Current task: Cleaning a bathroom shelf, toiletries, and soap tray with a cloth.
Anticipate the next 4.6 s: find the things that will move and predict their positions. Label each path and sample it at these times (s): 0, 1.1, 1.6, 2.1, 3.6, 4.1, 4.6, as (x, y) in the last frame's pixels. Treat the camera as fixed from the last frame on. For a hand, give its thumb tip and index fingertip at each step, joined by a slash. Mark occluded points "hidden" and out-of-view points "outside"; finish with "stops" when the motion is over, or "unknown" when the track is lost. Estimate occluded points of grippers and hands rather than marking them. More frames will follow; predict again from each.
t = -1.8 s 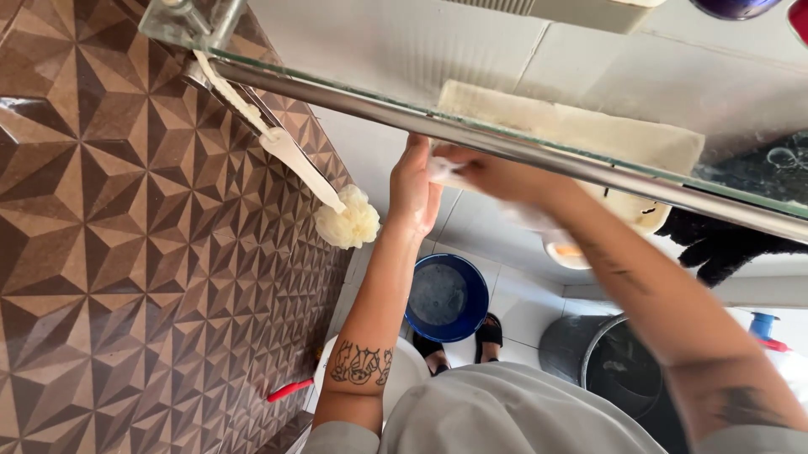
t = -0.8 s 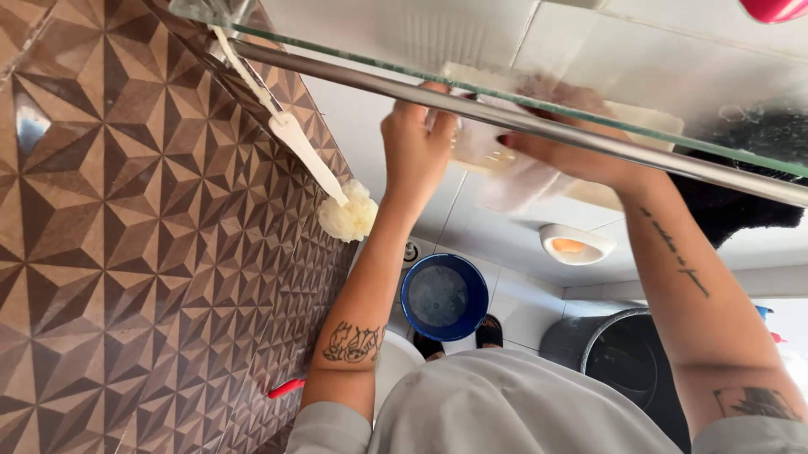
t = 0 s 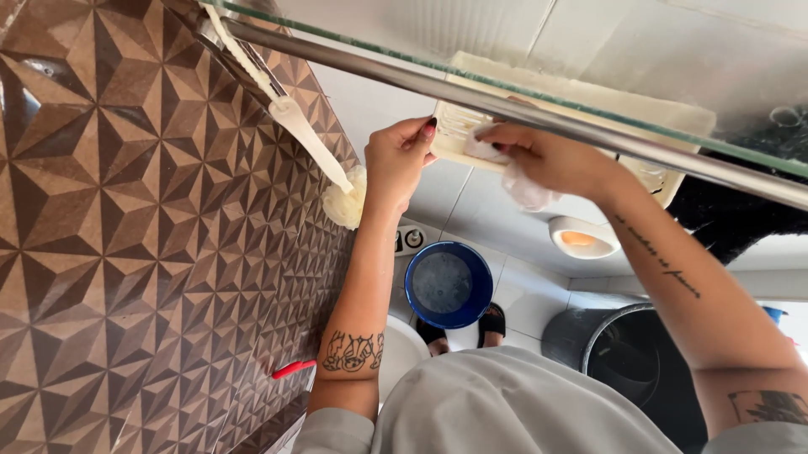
white cleaning cloth: (515, 174) (434, 134) (472, 135) (513, 136) hidden hidden (488, 135)
left hand: (434, 127)/(439, 119) (383, 112)/(431, 118) (442, 111)/(442, 102) (443, 100)/(447, 91) (453, 95)/(453, 109) (455, 90)/(455, 106) (455, 94)/(451, 114)
right hand: (512, 155)/(480, 137) (445, 148)/(421, 127) (496, 92)/(497, 74) (505, 101)/(493, 80) (502, 112)/(504, 77) (526, 117)/(506, 92) (527, 155)/(496, 142)

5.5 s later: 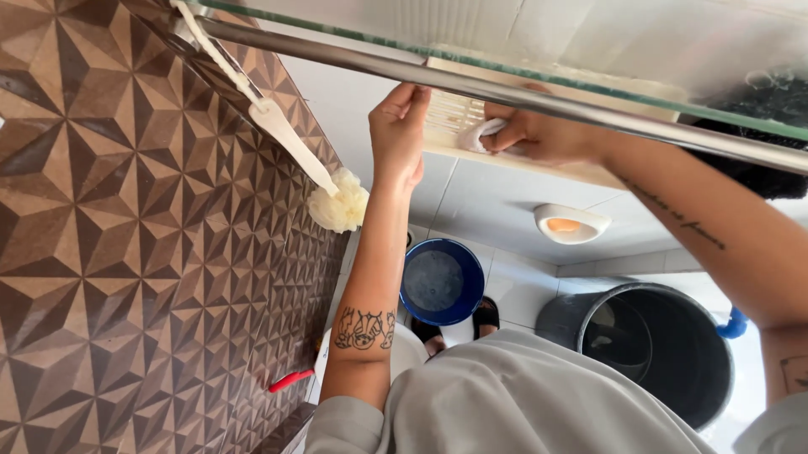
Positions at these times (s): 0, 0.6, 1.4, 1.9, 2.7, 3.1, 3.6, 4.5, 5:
white cleaning cloth: (478, 135) (461, 130) (422, 137) hidden hidden (493, 139) (460, 132) hidden hidden
left hand: (427, 91)/(434, 78) (402, 94)/(423, 69) (352, 111)/(418, 83) (415, 97)/(427, 69) (438, 108)/(436, 64) (433, 109)/(431, 72) (433, 109)/(433, 78) (478, 103)/(450, 56) (537, 147)/(518, 139)
right hand: (497, 157)/(478, 156) (474, 147)/(448, 131) (453, 148)/(423, 145) (557, 112)/(549, 97) (540, 115)/(533, 84) (529, 154)/(494, 155) (486, 149)/(467, 151) (656, 169)/(638, 162) (573, 133)/(565, 116)

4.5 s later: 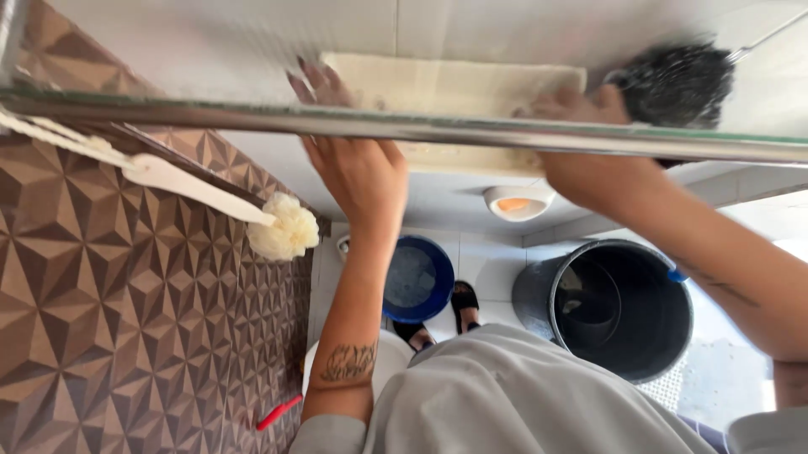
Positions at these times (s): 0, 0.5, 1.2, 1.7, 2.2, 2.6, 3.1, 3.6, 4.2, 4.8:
white cleaning cloth: hidden hidden hidden hidden hidden hidden (531, 136) (527, 142) (523, 147) (508, 157)
left hand: (365, 109)/(317, 69) (441, 140)/(424, 134) (448, 137)/(431, 124) (460, 145)/(442, 126) (478, 155)/(453, 121) (486, 157)/(455, 121) (481, 200)/(462, 130) (478, 187)/(459, 125) (463, 183)/(468, 123) (467, 177)/(471, 118)
right hand: (558, 141)/(542, 135) (472, 121)/(460, 105) (574, 50)/(566, 55) (501, 109)/(497, 96) (498, 119)/(485, 94) (547, 48)/(533, 60) (578, 63)/(567, 84) (554, 168)/(539, 142) (540, 170)/(543, 159) (539, 186)/(509, 168)

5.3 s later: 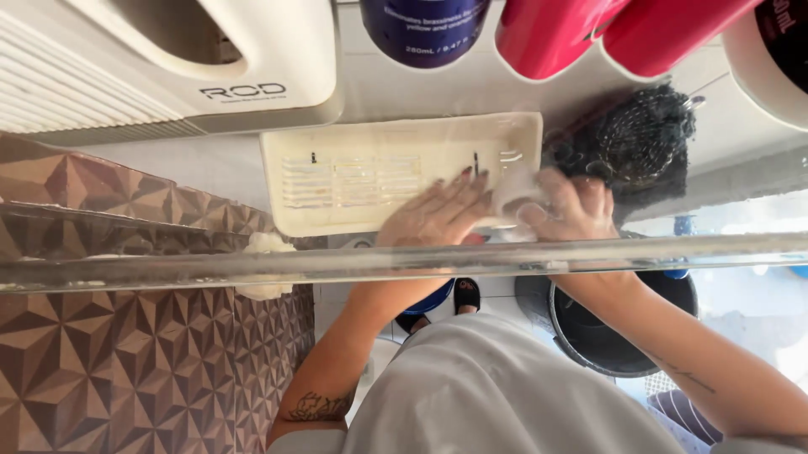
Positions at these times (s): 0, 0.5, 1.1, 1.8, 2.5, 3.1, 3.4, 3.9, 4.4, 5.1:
white cleaning cloth: (518, 195) (498, 146) (443, 162) (490, 223) hidden hidden (440, 228) hidden hidden (518, 226)
left hand: (479, 233)/(487, 188) (464, 243)/(478, 213) (389, 226)/(388, 218) (375, 228)/(368, 219) (322, 208)/(259, 164) (274, 216)/(246, 163) (308, 207)/(298, 180) (471, 212)/(468, 175) (483, 210)/(479, 169) (489, 221)/(491, 189)
right hand: (521, 232)/(510, 208) (519, 186)/(508, 154) (485, 197)/(449, 185) (510, 240)/(487, 192) (345, 227)/(339, 208) (327, 234)/(327, 220) (461, 226)/(446, 211) (535, 178)/(507, 146) (533, 196)/(513, 175) (542, 218)/(521, 192)

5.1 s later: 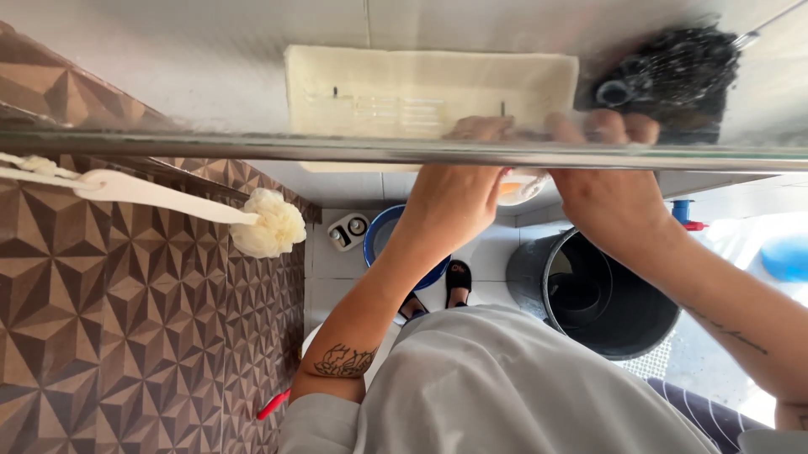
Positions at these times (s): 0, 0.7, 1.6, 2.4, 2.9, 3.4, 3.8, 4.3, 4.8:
white cleaning cloth: (533, 184) (537, 184) hidden (553, 190) (519, 205) (489, 218) (528, 207) (545, 184) (555, 143)
left hand: (506, 174)/(513, 138) (534, 201)/(529, 170) (532, 155)/(538, 112) (537, 180)/(538, 146) (522, 175)/(528, 141) (482, 229)/(478, 197) (509, 215)/(499, 179) (522, 144)/(520, 124) (551, 171)/(541, 146)
right hand: (558, 176)/(539, 149) (567, 178)/(542, 144) (542, 137)/(538, 111) (578, 166)/(553, 142) (545, 188)/(535, 153) (499, 249)/(493, 226) (544, 217)/(559, 190) (537, 154)/(560, 116) (561, 178)/(576, 149)

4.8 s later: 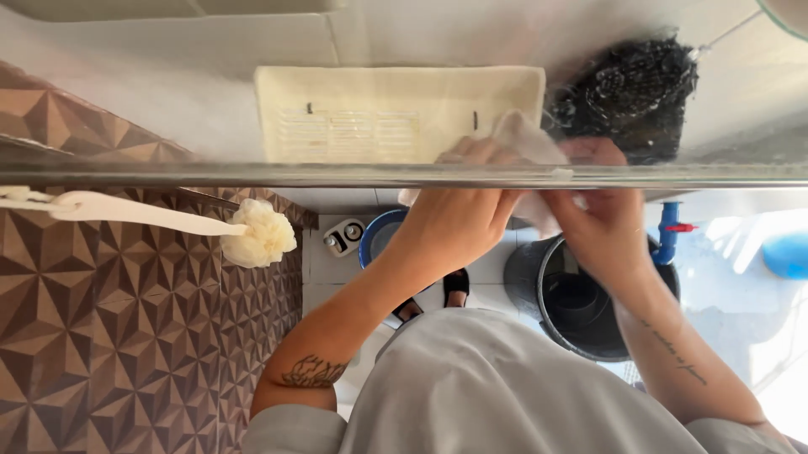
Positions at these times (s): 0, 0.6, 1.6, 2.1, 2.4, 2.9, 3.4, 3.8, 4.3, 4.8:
white cleaning cloth: (528, 158) (512, 142) (516, 153) (515, 156) (511, 139) (508, 164) (489, 180) (486, 187) (495, 188) (505, 178)
left hand: (522, 186)/(513, 161) (520, 163)/(508, 139) (507, 173)/(512, 163) (503, 173)/(507, 167) (499, 159)/(504, 156) (512, 150)/(508, 124) (496, 158)/(485, 151) (499, 167)/(493, 155) (510, 153)/(495, 160) (510, 152)/(510, 146)
right hand: (536, 191)/(550, 162) (499, 242)/(489, 225) (544, 190)/(552, 156) (534, 191)/(549, 153) (542, 189)/(550, 155) (537, 194)/(541, 159) (534, 184)/(537, 158) (529, 188)/(530, 162) (526, 190)/(526, 161) (538, 179)/(537, 153)

